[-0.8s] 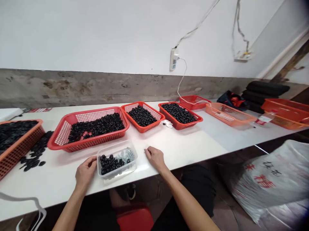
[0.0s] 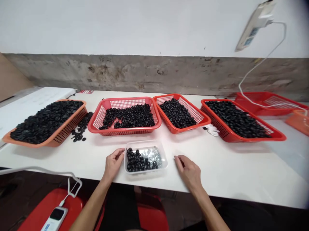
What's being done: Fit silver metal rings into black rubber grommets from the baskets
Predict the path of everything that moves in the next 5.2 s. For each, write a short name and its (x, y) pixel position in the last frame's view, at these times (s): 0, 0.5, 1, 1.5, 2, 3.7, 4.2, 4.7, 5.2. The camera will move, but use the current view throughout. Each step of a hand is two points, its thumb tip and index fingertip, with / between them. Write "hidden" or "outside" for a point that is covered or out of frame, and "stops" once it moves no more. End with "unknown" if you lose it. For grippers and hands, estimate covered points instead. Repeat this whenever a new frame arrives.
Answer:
left hand: (124, 152)/(126, 150) (124, 152)/(127, 152) (123, 150)/(125, 149) (118, 152)/(121, 150) (132, 152)/(135, 145) (134, 155)/(138, 155) (118, 153)/(120, 151) (112, 156)/(114, 154) (109, 156)/(111, 155)
right hand: (177, 157)/(177, 160) (138, 152)/(142, 153) (139, 151)/(140, 150) (139, 151)/(141, 151) (136, 146)/(138, 155) (142, 152)/(143, 157) (174, 165)/(172, 167) (174, 167)/(173, 165) (172, 170)/(173, 173)

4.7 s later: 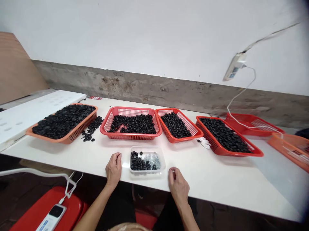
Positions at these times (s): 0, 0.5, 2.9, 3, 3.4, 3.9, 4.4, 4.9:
black rubber grommet: hidden hidden hidden hidden (139, 152) (138, 156) (150, 153) (151, 152)
silver metal ring: hidden hidden hidden hidden (140, 149) (146, 149) (153, 152) (154, 150)
left hand: (120, 156)/(121, 155) (117, 156)/(118, 155) (116, 156)/(120, 158) (118, 154)/(121, 155) (138, 149)/(141, 154) (138, 151)/(142, 154) (152, 153)/(153, 151) (154, 153)/(152, 150)
right hand: (172, 171)/(171, 170) (170, 175)/(170, 177) unknown

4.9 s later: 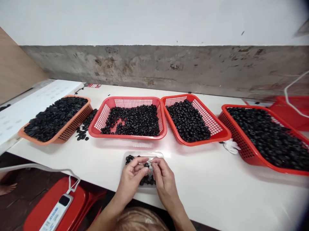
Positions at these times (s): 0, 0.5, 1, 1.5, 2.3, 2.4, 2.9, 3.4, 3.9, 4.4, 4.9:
black rubber grommet: (146, 166) (133, 170) (132, 173) (125, 172) (127, 173) (127, 173) (128, 174) (129, 175) (133, 179) (133, 181) (135, 183)
silver metal ring: (150, 164) (137, 168) hidden hidden hidden hidden hidden hidden hidden hidden hidden
left hand: (149, 169)/(148, 161) (132, 171)/(135, 166) (132, 174)/(134, 159) (123, 171)/(126, 170) (123, 174)/(126, 171) (123, 175)/(126, 171) (126, 173)/(130, 171) (131, 176)/(135, 175) (134, 182)/(134, 164) (133, 184)/(135, 168) (136, 186)/(137, 169)
right hand: (154, 164)/(150, 166) (142, 170)/(137, 170) (138, 172)/(133, 170) (149, 167)/(145, 157) (142, 160)/(141, 161) (141, 160)/(140, 163) (134, 165)/(132, 163) (134, 176)/(125, 171) (139, 176)/(132, 174) (138, 180)/(130, 178) (140, 183)/(130, 181)

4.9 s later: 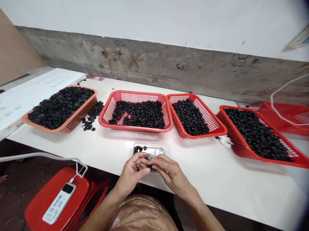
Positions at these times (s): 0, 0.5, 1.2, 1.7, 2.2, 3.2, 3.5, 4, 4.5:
black rubber grommet: (150, 166) (149, 166) (148, 166) (151, 169) (150, 165) (148, 166) (150, 163) (154, 168) (160, 174)
left hand: (151, 169)/(149, 156) (149, 165)/(149, 154) (148, 166)/(150, 170) (152, 167)/(153, 174) (151, 165)/(151, 171) (150, 163)/(151, 169) (150, 165)/(152, 171) (154, 169)/(154, 178) (158, 172)/(162, 180)
right hand: (154, 166)/(146, 164) (150, 168)/(147, 160) (147, 169)/(145, 160) (150, 170)/(146, 162) (149, 174)/(146, 159) (145, 168)/(144, 158) (148, 166)/(148, 159) (150, 172)/(148, 166) (155, 173)/(154, 166)

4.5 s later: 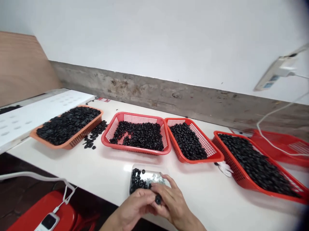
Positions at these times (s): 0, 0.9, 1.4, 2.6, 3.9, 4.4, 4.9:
left hand: (157, 197)/(160, 207) (158, 200)/(162, 199) (160, 195)/(159, 199) (151, 196)/(154, 200) (155, 192)/(156, 198) (152, 191)/(151, 200) (158, 193)/(163, 199)
right hand: (154, 199)/(152, 190) (156, 198)/(149, 188) (155, 198)/(153, 184) (151, 200)/(146, 188) (153, 195)/(149, 183) (151, 194)/(146, 184) (154, 197)/(151, 183)

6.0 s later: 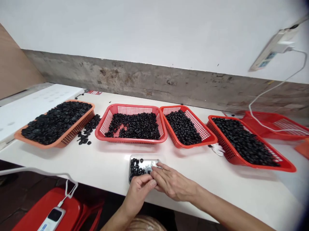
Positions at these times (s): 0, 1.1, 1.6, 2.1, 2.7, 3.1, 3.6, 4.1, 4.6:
black rubber grommet: hidden hidden (140, 166) (143, 171) (144, 170) (146, 166) (150, 169) (144, 168) (144, 169)
left hand: (157, 180)/(163, 186) (133, 168)/(135, 164) (141, 168)/(141, 164) (143, 172)/(145, 169) (144, 171)/(146, 171) (148, 169)/(149, 167) (151, 169)/(152, 169) (143, 165)/(146, 163) (144, 169)/(143, 165)
right hand: (154, 186)/(150, 175) (142, 174)/(138, 171) (144, 160)/(144, 167) (155, 164)/(152, 165) (149, 163)/(148, 163) (150, 163)/(147, 162) (153, 168)/(150, 161) (153, 163)/(150, 163) (151, 168)/(148, 169)

